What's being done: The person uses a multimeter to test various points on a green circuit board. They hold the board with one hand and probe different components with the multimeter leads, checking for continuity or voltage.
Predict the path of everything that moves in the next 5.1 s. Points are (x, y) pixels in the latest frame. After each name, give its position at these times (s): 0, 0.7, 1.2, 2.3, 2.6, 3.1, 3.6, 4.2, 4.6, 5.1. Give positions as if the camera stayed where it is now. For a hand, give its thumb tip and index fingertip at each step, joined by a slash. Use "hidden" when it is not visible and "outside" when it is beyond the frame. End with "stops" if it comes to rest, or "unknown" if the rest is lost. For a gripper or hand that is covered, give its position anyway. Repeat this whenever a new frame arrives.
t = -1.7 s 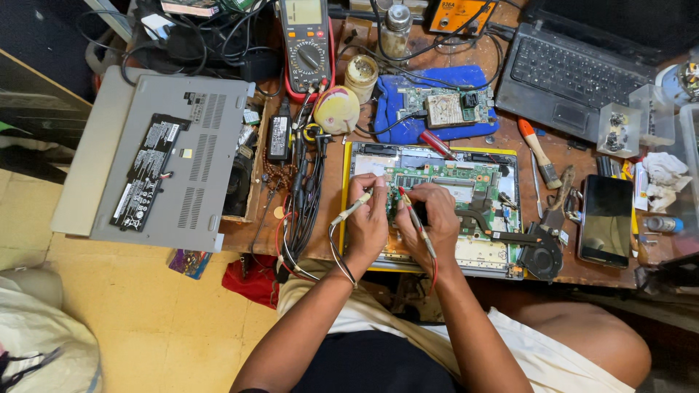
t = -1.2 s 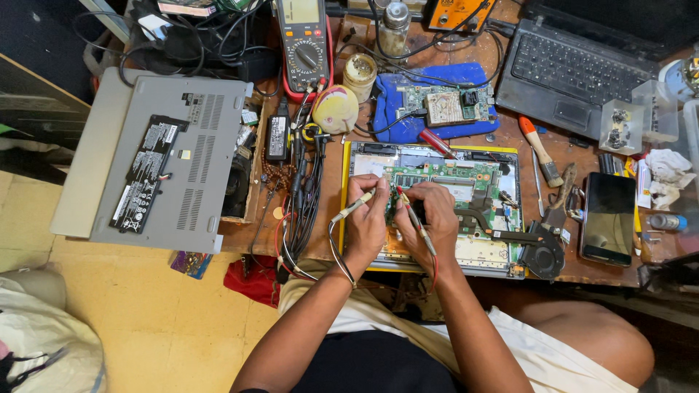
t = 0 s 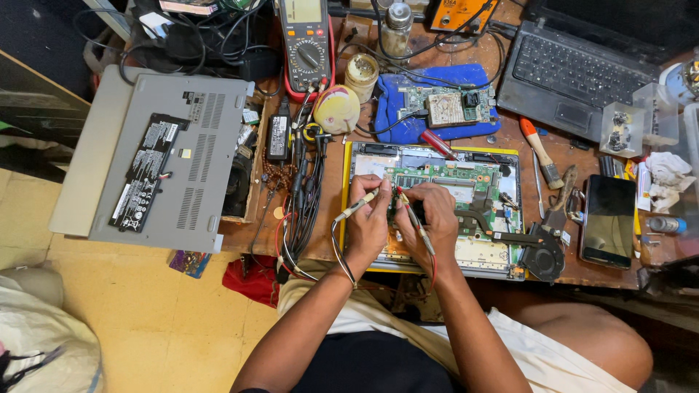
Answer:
multimeter probe with black lead: (358, 204) (358, 203) (357, 203) (357, 202) (357, 202) (356, 204) (359, 185) (363, 173) (369, 169) (375, 164)
right hand: (402, 201)/(405, 194) (401, 198)/(405, 194) (401, 198)/(405, 194) (400, 199)/(404, 195) (400, 199)/(402, 196) (407, 203)/(409, 202) (402, 213)/(407, 211) (405, 215)/(404, 210) stops

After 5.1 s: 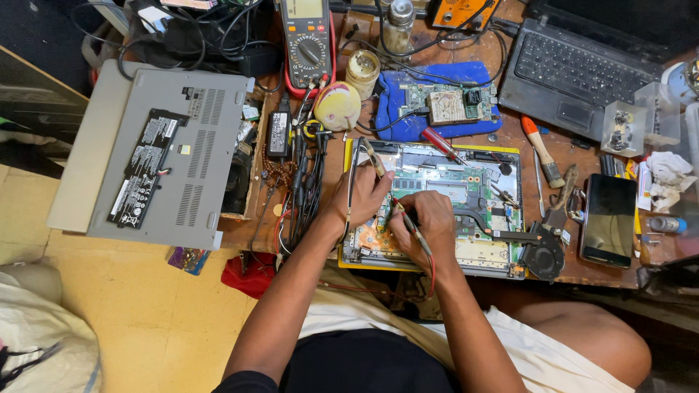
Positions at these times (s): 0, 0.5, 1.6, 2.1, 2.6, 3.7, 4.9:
multimeter probe with black lead: (375, 160) (379, 156) (370, 207) (373, 219) (373, 222) (380, 224) (381, 223)
multimeter probe with red lead: (411, 225) (411, 225) (444, 199) (430, 172) (426, 171) (411, 152) (417, 156)
left hand: (391, 172)/(374, 189) (393, 173)/(372, 187) (388, 198)/(388, 187) (387, 210)/(385, 203) (385, 211)/(387, 205) stops
right hand: (399, 210)/(400, 206) (398, 211)/(399, 206) (416, 193)/(414, 184) (405, 182)/(403, 187) (402, 182)/(400, 186) (393, 179)/(395, 190) (394, 177)/(397, 190)

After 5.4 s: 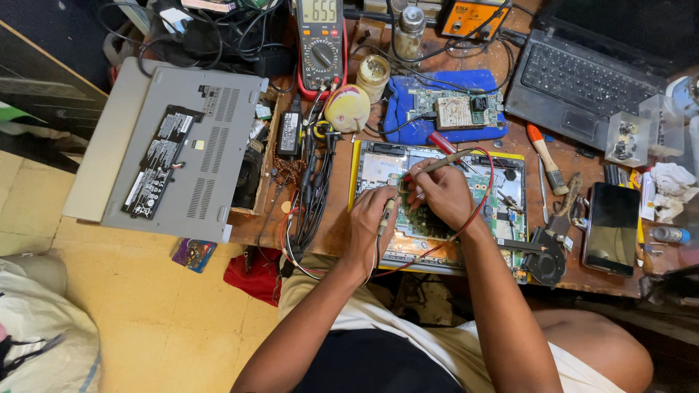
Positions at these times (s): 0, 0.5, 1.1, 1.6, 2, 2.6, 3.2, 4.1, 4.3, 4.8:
multimeter probe with black lead: (386, 216) (394, 222) hidden hidden hidden hidden hidden hidden hidden (365, 203)
multimeter probe with red lead: (436, 165) (438, 167) (426, 162) (427, 158) (425, 155) (414, 150) (381, 153) (389, 156) (448, 163) (470, 216)
left hand: (397, 201)/(397, 195) (402, 208)/(405, 205) (409, 209)/(407, 208) (409, 208)/(407, 208) (409, 208)/(408, 207) (410, 208)/(410, 208) (415, 204)/(408, 201) (411, 203)/(409, 210) (405, 207)/(404, 209) (380, 184)/(374, 178)
right hand: (411, 173)/(408, 177) (413, 171)/(409, 176) (407, 173)/(404, 178) (409, 172)/(406, 176) (406, 171)/(403, 178) (397, 172)/(398, 174) (382, 184)/(398, 179) (386, 181)/(404, 181) (419, 171)/(413, 170) (435, 247)/(460, 192)

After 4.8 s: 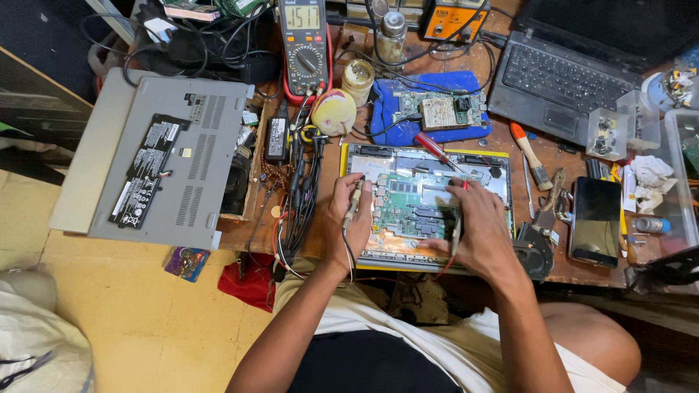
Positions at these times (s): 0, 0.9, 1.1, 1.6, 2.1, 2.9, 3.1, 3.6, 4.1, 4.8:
multimeter probe with black lead: (354, 203) (345, 198) (348, 196) (355, 199) (358, 199) (356, 200) (359, 201) (361, 204) (358, 204) (389, 218)
multimeter probe with red lead: (458, 213) (450, 201) (450, 201) (451, 205) (460, 206) (481, 215) (478, 212) (474, 213) (475, 215) (398, 211)
left hand: (368, 185)/(362, 178) (365, 179)/(365, 171) (368, 178)/(368, 169) (376, 181)/(375, 170) (376, 182)/(377, 171) (374, 186)/(375, 176) (375, 189)/(377, 178) (370, 192)/(371, 179) (361, 193)/(362, 171) (382, 210)/(400, 175)
right hand: (424, 244)/(447, 189) (421, 249)/(439, 176) (424, 247)/(438, 176) (424, 236)/(436, 177) (420, 242)/(451, 174) (449, 207)/(497, 178) (450, 205)/(488, 180) (448, 202)/(484, 181) (455, 200)/(489, 176) (410, 195)/(400, 171)

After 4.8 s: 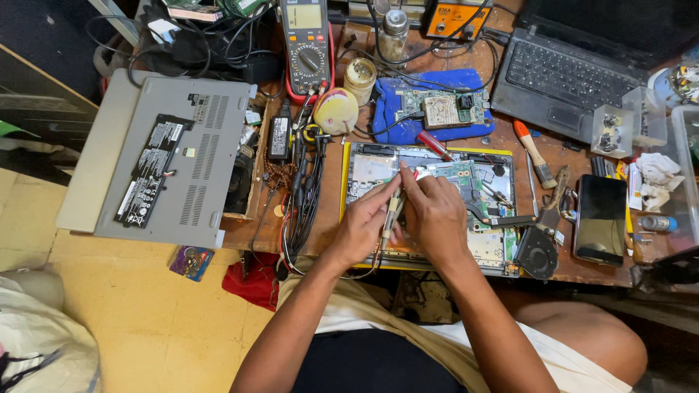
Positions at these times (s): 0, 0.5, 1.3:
multimeter probe with black lead: (390, 216) (325, 156) hidden
multimeter probe with red lead: (399, 209) (333, 151) hidden
left hand: (382, 208)/(400, 173) (333, 190)/(343, 154) (351, 197)/(353, 178)
right hand: (411, 193)/(400, 169) (381, 180)/(378, 157) (318, 125)/(321, 126)

